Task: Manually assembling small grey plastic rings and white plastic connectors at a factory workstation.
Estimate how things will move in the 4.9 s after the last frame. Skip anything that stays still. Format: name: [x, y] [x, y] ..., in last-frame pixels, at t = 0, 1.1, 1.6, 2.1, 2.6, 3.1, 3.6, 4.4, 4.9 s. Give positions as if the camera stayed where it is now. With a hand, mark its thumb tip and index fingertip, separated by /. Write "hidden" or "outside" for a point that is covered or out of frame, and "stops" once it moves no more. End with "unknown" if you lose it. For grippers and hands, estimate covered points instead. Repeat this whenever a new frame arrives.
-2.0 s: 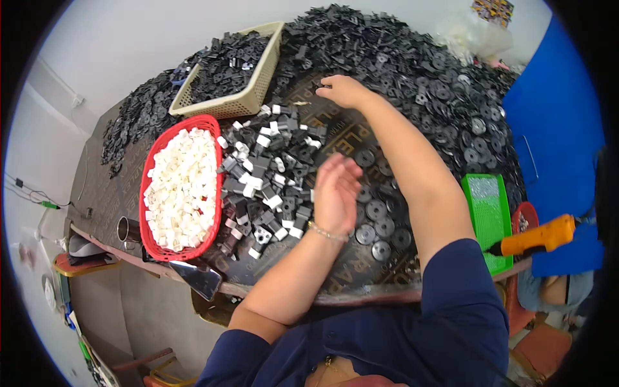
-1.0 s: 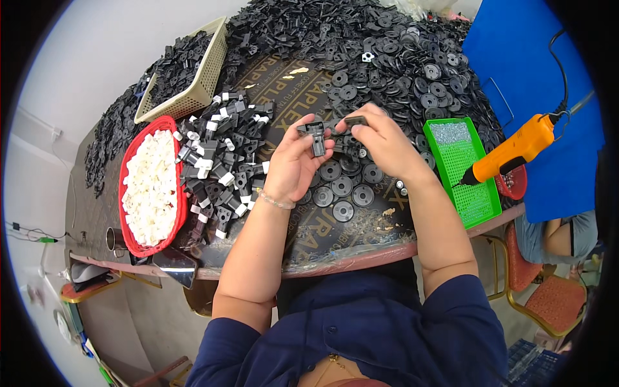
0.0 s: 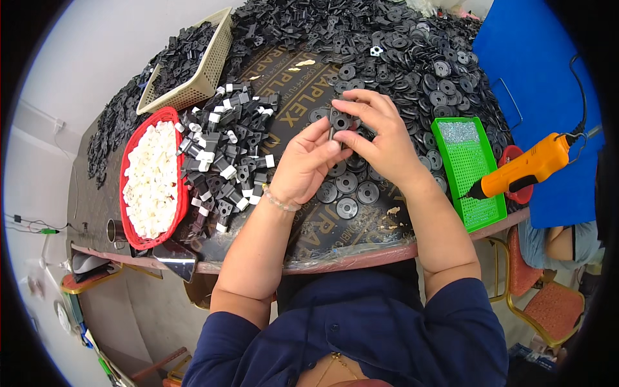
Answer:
dark grey plastic bracket half: [334, 125] [296, 113] [305, 118] [317, 115] [321, 112] [316, 112] [297, 111] [318, 116] [338, 124]
dark grey plastic bracket half: [339, 121] [296, 111] [304, 116] [316, 113] [320, 110] [315, 110] [296, 110] [318, 115] [338, 123]
handful of white plastic connectors: hidden hidden hidden hidden hidden hidden [327, 144] [370, 182] [370, 182]
white plastic connector: hidden hidden hidden hidden hidden hidden hidden [216, 258] [270, 201]
left hand: [336, 136]/[342, 118] [302, 123]/[295, 113] [310, 125]/[304, 113] [329, 127]/[311, 110] [331, 123]/[319, 105] [325, 119]/[313, 106] [306, 118]/[292, 108] [329, 137]/[310, 109] [344, 140]/[329, 113]
right hand: [345, 133]/[339, 105] [381, 145]/[382, 139] [371, 148]/[371, 135] [159, 197]/[143, 166] [169, 188]/[156, 166] [170, 176]/[166, 175] [338, 145]/[325, 132] [315, 191]/[301, 168] [231, 250]/[224, 248]

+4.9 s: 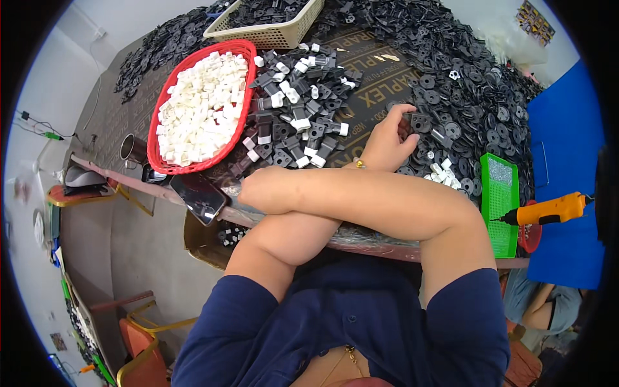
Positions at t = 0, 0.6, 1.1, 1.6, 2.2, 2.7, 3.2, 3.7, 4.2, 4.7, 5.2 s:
dark grey plastic bracket half: [417, 123] [401, 115] [401, 118] [403, 118] [423, 115] [281, 50] hidden hidden hidden hidden hidden
dark grey plastic bracket half: [418, 122] [400, 114] [399, 117] [402, 117] [425, 115] [282, 49] hidden hidden hidden hidden hidden
white plastic connector: [353, 164] [425, 129] [426, 132] [426, 134] [426, 132] [278, 65] hidden hidden hidden hidden hidden
left hand: [416, 139]/[412, 111] [409, 127]/[399, 103] [411, 129]/[397, 104] [414, 128]/[398, 100] [399, 112]/[414, 113] [379, 108]/[395, 112] [375, 107]/[383, 106] [374, 108]/[380, 107] [380, 115]/[387, 113] [377, 103]/[377, 96] [423, 151]/[426, 103]
right hand: [267, 204]/[259, 199] [428, 134]/[422, 120] [422, 136]/[421, 126] [423, 138]/[422, 127] [407, 139]/[416, 97] [272, 58]/[282, 39] [447, 88]/[443, 78] [426, 48]/[421, 45] [382, 36]/[381, 31] [427, 92]/[425, 94] [439, 122]/[430, 127]

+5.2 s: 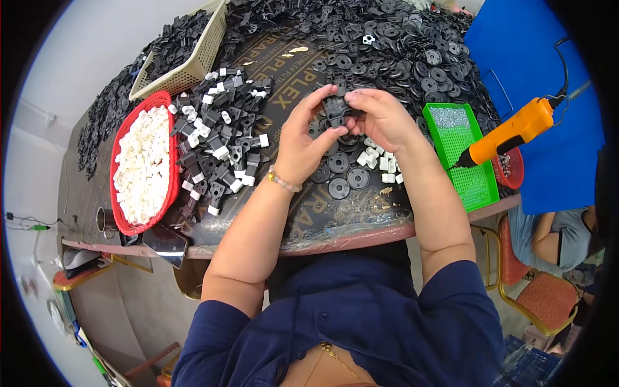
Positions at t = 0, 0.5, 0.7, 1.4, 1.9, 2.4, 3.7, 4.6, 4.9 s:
dark grey plastic bracket half: [335, 110] [314, 107] [315, 105] [324, 110] [343, 106] [334, 104] [308, 101] [226, 79] hidden
dark grey plastic bracket half: [343, 100] [349, 111] [346, 101] [331, 106] [346, 105] [336, 103] [306, 100] [229, 78] hidden
white plastic connector: hidden hidden hidden hidden hidden hidden [337, 111] [222, 98] hidden
left hand: [343, 131]/[325, 82] [304, 103]/[305, 93] [305, 104]/[304, 96] [316, 109]/[323, 100] [334, 122]/[336, 107] [332, 121]/[329, 116] [317, 110]/[300, 85] [292, 102]/[320, 98] [282, 102]/[306, 93]
right hand: [350, 95]/[343, 104] [338, 118]/[343, 87] [346, 110]/[344, 82] [339, 117]/[331, 87] [345, 111]/[337, 92] [345, 108]/[350, 103] [338, 116]/[336, 105] [221, 109]/[230, 59] [156, 40]/[159, 45]

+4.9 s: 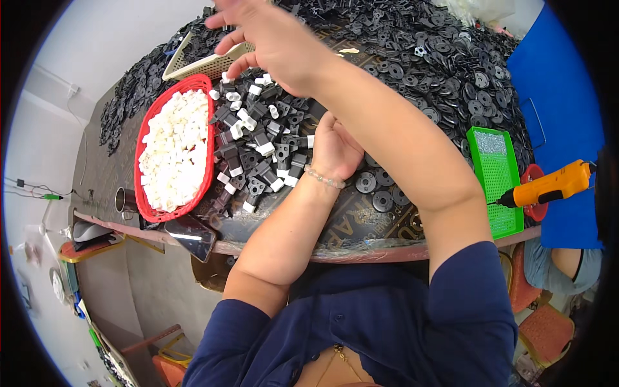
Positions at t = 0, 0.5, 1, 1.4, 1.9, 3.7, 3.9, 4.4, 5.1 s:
dark grey plastic bracket half: hidden hidden hidden hidden [386, 135] [374, 114] [381, 117] [396, 121] [374, 104]
dark grey plastic bracket half: hidden hidden hidden hidden hidden [390, 120] [390, 116] [398, 120] [375, 102]
left hand: [337, 104]/[362, 99] [332, 102]/[346, 96] [332, 103]/[344, 96] [331, 103]/[343, 95] [365, 111]/[387, 122] [371, 115]/[373, 103] [375, 116]/[381, 108] [390, 132]/[392, 116] [372, 118]/[373, 111]
right hand: [224, 12]/[217, 21] [431, 340]/[384, 354] [405, 269]/[371, 252] [404, 162]/[396, 145] [398, 141]/[391, 117] [392, 145]/[397, 114] [394, 141]/[398, 101] [404, 126]/[404, 104] [410, 151]/[415, 144]

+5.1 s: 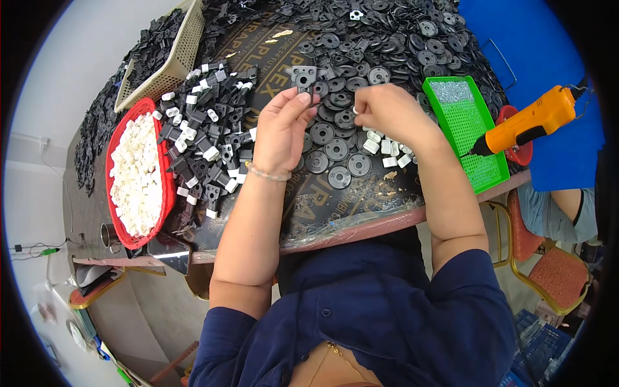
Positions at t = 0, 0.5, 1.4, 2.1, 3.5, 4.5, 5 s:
dark grey plastic bracket half: [304, 80] [300, 90] [298, 94] [303, 98] [159, 109] hidden hidden
dark grey plastic bracket half: [304, 78] [299, 88] [296, 94] [301, 97] [160, 109] hidden hidden
white plastic connector: [356, 110] [336, 90] [334, 87] [332, 91] [163, 127] hidden hidden
dark grey plastic bracket half: hidden hidden hidden hidden hidden [325, 66] [312, 99]
left hand: [304, 96]/[305, 88] [305, 97]/[295, 80] [314, 98]/[293, 77] [320, 103]/[299, 84] [259, 97]/[283, 89] [275, 96]/[287, 89] [297, 92]/[310, 82]
right hand: [359, 118]/[364, 110] [342, 90]/[331, 76] [340, 86]/[332, 75] [334, 93]/[326, 81] [162, 138]/[159, 98] [333, 69]/[323, 55] [374, 78]/[370, 66]

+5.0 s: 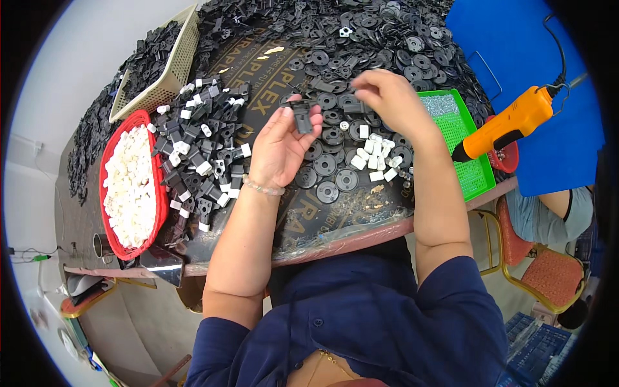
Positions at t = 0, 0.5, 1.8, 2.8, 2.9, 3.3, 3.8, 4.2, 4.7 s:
dark grey plastic bracket half: [301, 115] [279, 110] [302, 111] [322, 112] [323, 111] [280, 98] [287, 106] [289, 107] [280, 82]
dark grey plastic bracket half: [352, 106] [357, 110] [309, 108] [324, 110] [324, 109] [278, 96] [285, 104] [287, 106] [282, 81]
white plastic connector: hidden hidden hidden hidden hidden hidden [319, 116] [316, 115] [294, 99]
left hand: [287, 109]/[300, 98] [265, 106]/[275, 99] [294, 111]/[298, 100] [321, 129]/[318, 117] [320, 126]/[318, 119] [290, 114]/[282, 99] [295, 114]/[273, 96] [305, 116]/[280, 94] [267, 103]/[299, 100]
right hand: [361, 94]/[357, 83] [369, 116]/[365, 100] [316, 133]/[316, 99] [331, 108]/[331, 108] [335, 103]/[336, 105] [368, 136]/[369, 124] [319, 117]/[318, 108] [315, 113]/[314, 110] [283, 114]/[277, 68]

